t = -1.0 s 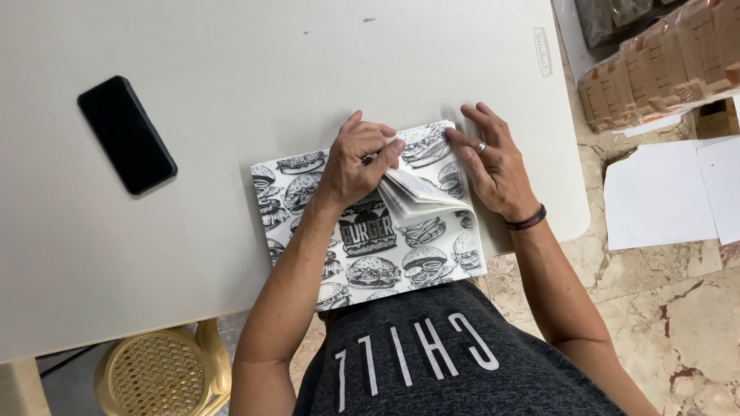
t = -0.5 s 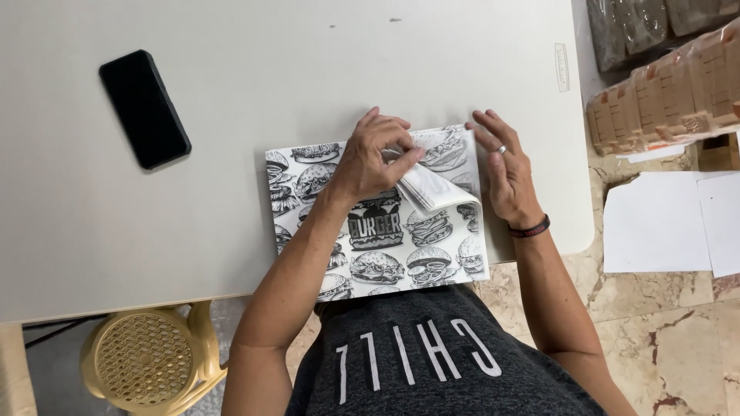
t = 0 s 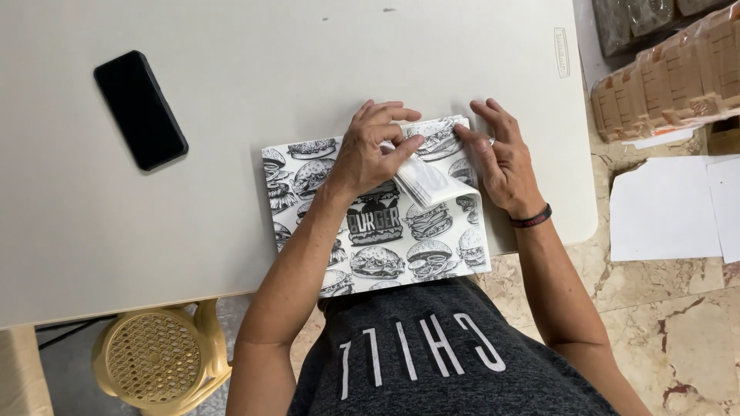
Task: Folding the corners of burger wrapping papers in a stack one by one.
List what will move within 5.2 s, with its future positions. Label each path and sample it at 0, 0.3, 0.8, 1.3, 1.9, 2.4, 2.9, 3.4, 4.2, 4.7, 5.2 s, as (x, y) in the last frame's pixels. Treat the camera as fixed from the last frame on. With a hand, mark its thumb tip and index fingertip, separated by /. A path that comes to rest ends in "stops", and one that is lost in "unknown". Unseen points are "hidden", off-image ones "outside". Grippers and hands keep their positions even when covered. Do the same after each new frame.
left hand: (423, 141)/(401, 159) (423, 142)/(401, 157) (424, 139)/(399, 158) (421, 140)/(406, 139) (424, 138)/(399, 155) (422, 135)/(400, 155) (420, 133)/(405, 131) (422, 136)/(398, 155) (423, 136)/(402, 158) (423, 149)/(411, 139) (425, 141)/(406, 159)
right hand: (483, 140)/(455, 128) (474, 148)/(445, 133) (487, 135)/(457, 125) (497, 138)/(465, 116) (475, 146)/(448, 131) (487, 138)/(457, 123) (499, 137)/(462, 122) (480, 145)/(449, 130) (488, 138)/(455, 129) (493, 148)/(474, 106) (486, 141)/(455, 130)

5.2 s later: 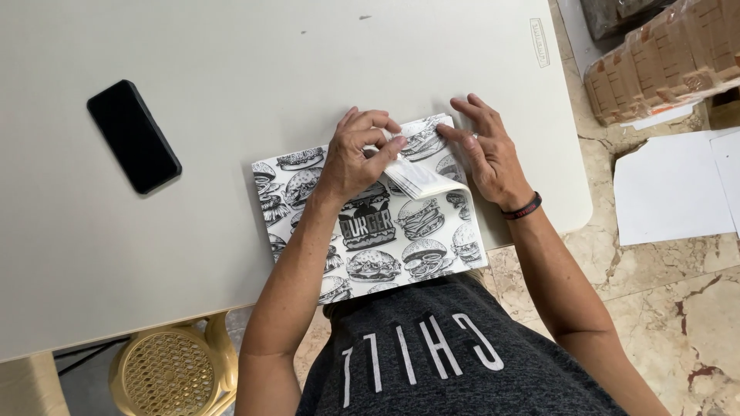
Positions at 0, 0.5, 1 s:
left hand: (409, 143)/(393, 162) (411, 147)/(395, 136) (407, 141)/(385, 161)
right hand: (468, 138)/(438, 129) (480, 139)/(447, 116) (471, 137)/(439, 129)

